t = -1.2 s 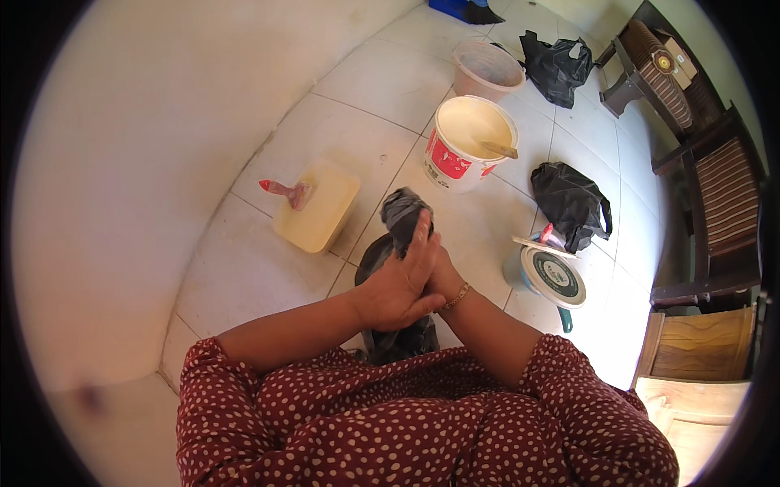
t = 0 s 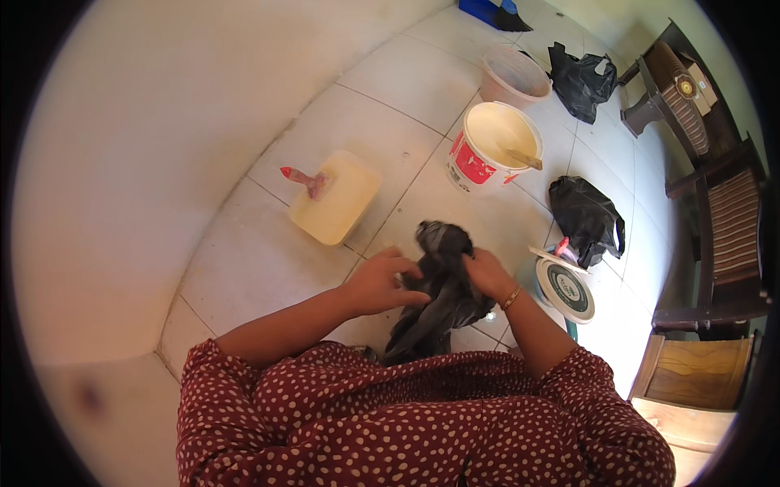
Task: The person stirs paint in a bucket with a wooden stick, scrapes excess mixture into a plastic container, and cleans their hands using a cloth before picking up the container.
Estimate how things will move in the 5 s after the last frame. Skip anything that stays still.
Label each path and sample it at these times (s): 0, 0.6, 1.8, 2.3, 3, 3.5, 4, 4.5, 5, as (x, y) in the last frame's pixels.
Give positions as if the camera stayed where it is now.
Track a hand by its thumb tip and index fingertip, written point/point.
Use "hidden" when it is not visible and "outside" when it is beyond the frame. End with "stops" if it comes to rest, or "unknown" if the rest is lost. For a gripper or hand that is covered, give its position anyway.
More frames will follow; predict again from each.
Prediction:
black and gray cloth: (439, 290) (426, 266) (412, 248) (412, 248) (412, 248) (412, 248) (419, 222) (356, 262) (422, 276)
rectangular plastic paint container: (336, 197) (336, 197) (336, 197) (326, 214) (314, 216) (297, 202) (247, 215) (235, 208) (256, 206)
red-handled paintbrush: (306, 180) (306, 180) (306, 180) (299, 233) (300, 264) (299, 282) (239, 299) (232, 293) (240, 287)
left hand: (420, 297)/(409, 290) (288, 243)/(289, 246) (304, 276)/(306, 272) (305, 249)/(313, 234) (303, 226)/(332, 230) (279, 241)/(304, 227) (198, 252)/(217, 236) (183, 243)/(201, 223) (194, 233)/(212, 214)
right hand: (456, 260)/(461, 257) (421, 263)/(425, 232) (406, 236)/(415, 202) (371, 244)/(382, 242) (393, 242)/(398, 236) (415, 237)/(432, 209) (421, 182)/(428, 159) (376, 311)/(358, 292) (437, 329)/(430, 320)

